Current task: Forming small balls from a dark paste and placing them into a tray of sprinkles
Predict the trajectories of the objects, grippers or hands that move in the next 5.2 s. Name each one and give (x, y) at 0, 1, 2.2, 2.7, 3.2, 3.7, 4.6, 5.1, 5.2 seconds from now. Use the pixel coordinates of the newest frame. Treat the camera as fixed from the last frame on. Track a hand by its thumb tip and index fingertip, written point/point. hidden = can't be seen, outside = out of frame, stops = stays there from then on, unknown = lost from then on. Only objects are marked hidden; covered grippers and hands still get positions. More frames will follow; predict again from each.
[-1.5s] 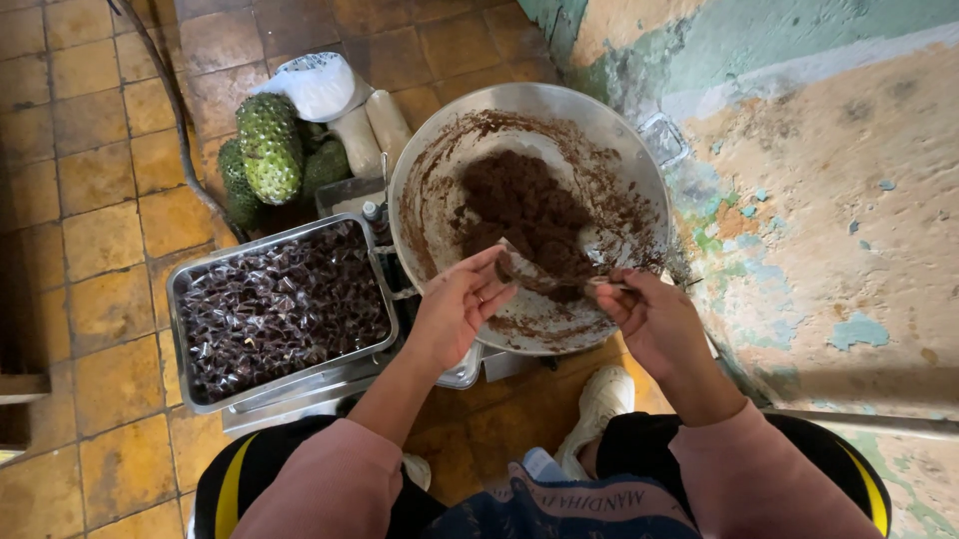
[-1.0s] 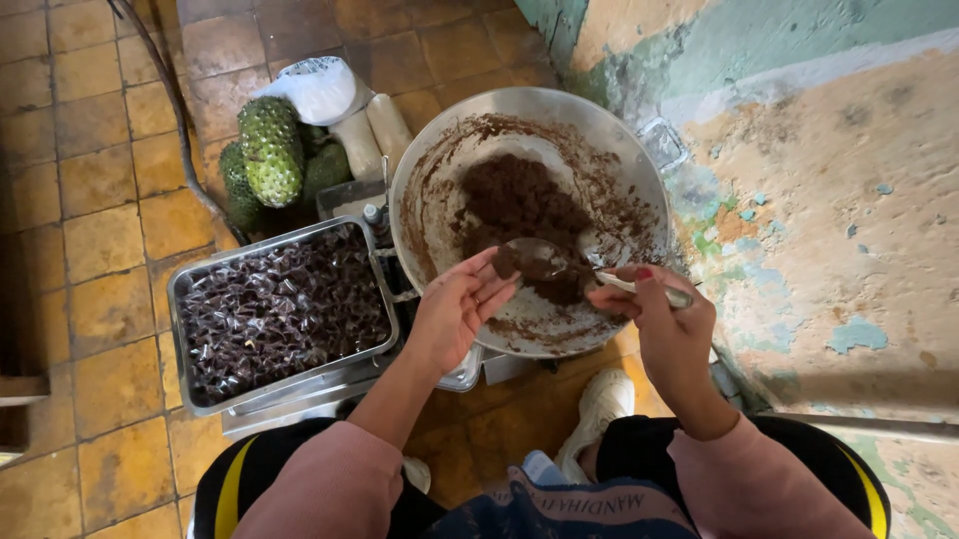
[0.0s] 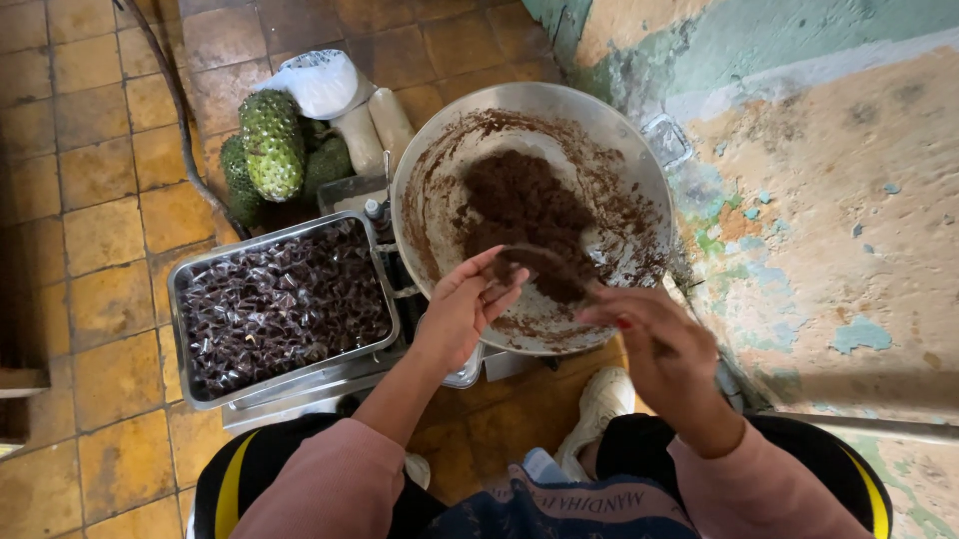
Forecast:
metal spoon: (584, 292) (603, 277) hidden hidden hidden hidden hidden hidden hidden
dark paste piece in clear wrapper: (502, 268) (507, 274) (543, 293) (544, 294) (549, 296) (551, 298) (551, 292) (556, 302) (557, 300)
left hand: (487, 272)/(503, 250) (491, 276)/(512, 258) (533, 303)/(539, 270) (532, 297)/(543, 273) (538, 303)/(549, 278) (545, 312)/(549, 285) (532, 299)/(540, 280) (536, 305)/(543, 292) (535, 306)/(544, 293)
right hand: (612, 312)/(595, 305) (652, 294)/(631, 291) (571, 324)/(577, 292) (561, 315)/(566, 305) (560, 318)/(566, 309) (568, 310)/(570, 305) (571, 311)/(564, 290) (578, 311)/(571, 303) (579, 311)/(575, 303)

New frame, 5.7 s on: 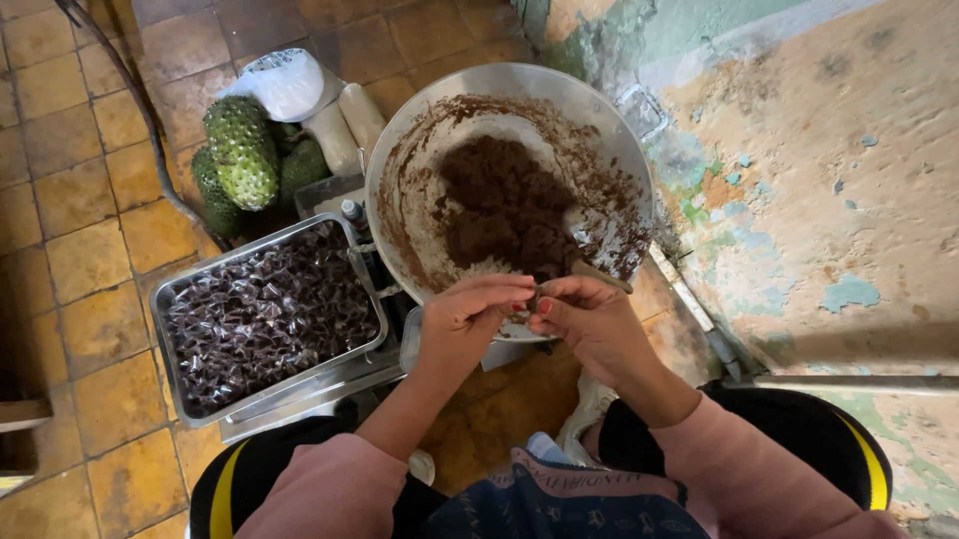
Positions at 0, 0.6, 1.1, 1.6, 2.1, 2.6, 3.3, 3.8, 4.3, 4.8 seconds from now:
dark paste piece in clear wrapper: (535, 296) (532, 300) (520, 286) (496, 269) (494, 269) (504, 277) (517, 292) (508, 302) (508, 307) (474, 311)
left hand: (506, 299)/(524, 292) (511, 302)/(518, 275) (512, 299)/(500, 287) (490, 289)/(490, 264) (487, 293)/(487, 267) (489, 296)/(491, 275) (501, 305)/(505, 287) (495, 311)/(499, 296) (491, 316)/(498, 299) (454, 326)/(460, 307)
right hand: (555, 298)/(547, 292) (551, 313)/(543, 293) (535, 312)/(538, 300) (529, 308)/(523, 274) (518, 382)/(523, 322) (518, 335)/(516, 334) (530, 308)/(530, 275) (521, 319)/(521, 300) (519, 319)/(517, 298) (487, 318)/(482, 303)

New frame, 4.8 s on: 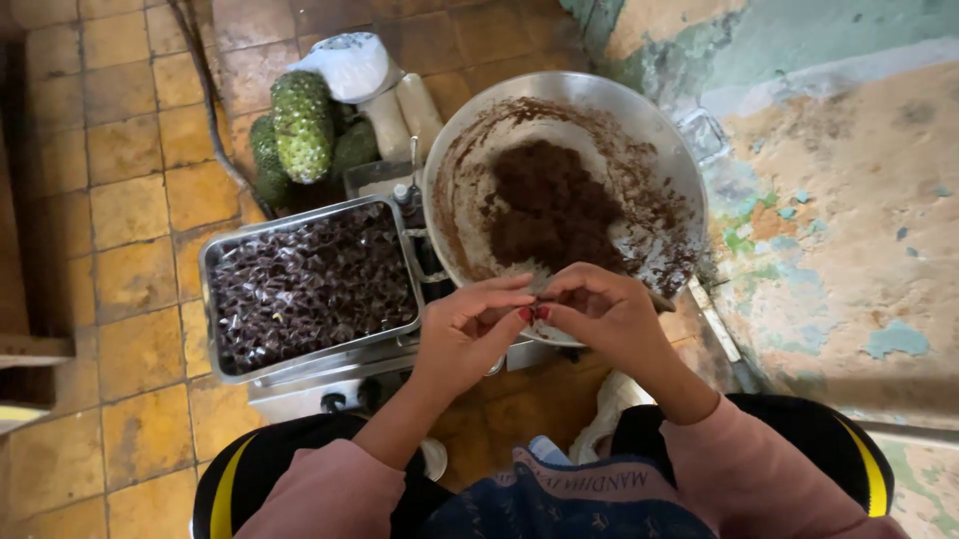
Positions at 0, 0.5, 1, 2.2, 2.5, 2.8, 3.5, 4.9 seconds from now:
metal spoon: hidden hidden hidden (589, 282) (617, 251) (652, 205) (598, 252) (562, 305)
dark paste piece in clear wrapper: (538, 302) (472, 305) (464, 311) (540, 291) (546, 281) (549, 277) (543, 273) (516, 272)
left hand: (518, 314)/(526, 297) (456, 325)/(458, 296) (452, 329)/(456, 310) (543, 300)/(544, 280) (550, 285)/(546, 268) (552, 284)/(550, 267) (542, 278)/(544, 270) (512, 276)/(519, 266)
right hand: (549, 311)/(545, 296) (491, 318)/(488, 303) (479, 314)/(474, 311) (605, 297)/(595, 283) (674, 249)/(668, 251) (717, 254)/(716, 255) (669, 280)/(659, 269) (591, 326)/(597, 317)

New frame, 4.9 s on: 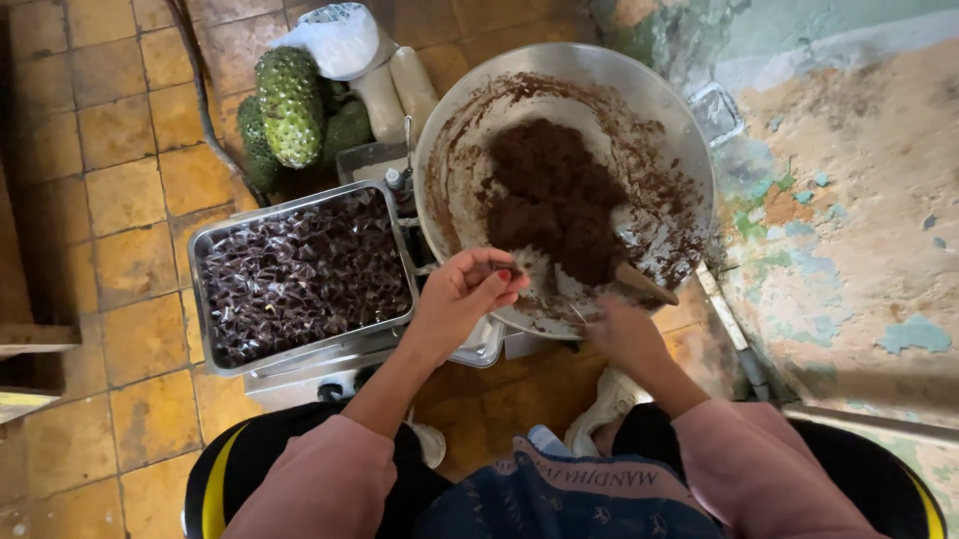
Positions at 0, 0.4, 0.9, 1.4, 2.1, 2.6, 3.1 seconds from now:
dark paste piece in clear wrapper: (505, 268) (476, 280) (430, 306) (408, 305) (370, 298) (384, 261) hidden
left hand: (500, 273)/(509, 261) (458, 283)/(470, 271) (415, 313)/(430, 299) (396, 311)/(394, 288) (266, 300)/(272, 291) (374, 403)/(378, 407) (457, 483)/(475, 476)
right hand: (588, 319)/(595, 309) (503, 277)/(497, 264) (446, 306)/(451, 299) (427, 308)/(418, 298) (377, 290)/(376, 288) (376, 262)/(383, 256) (511, 339)/(491, 326)

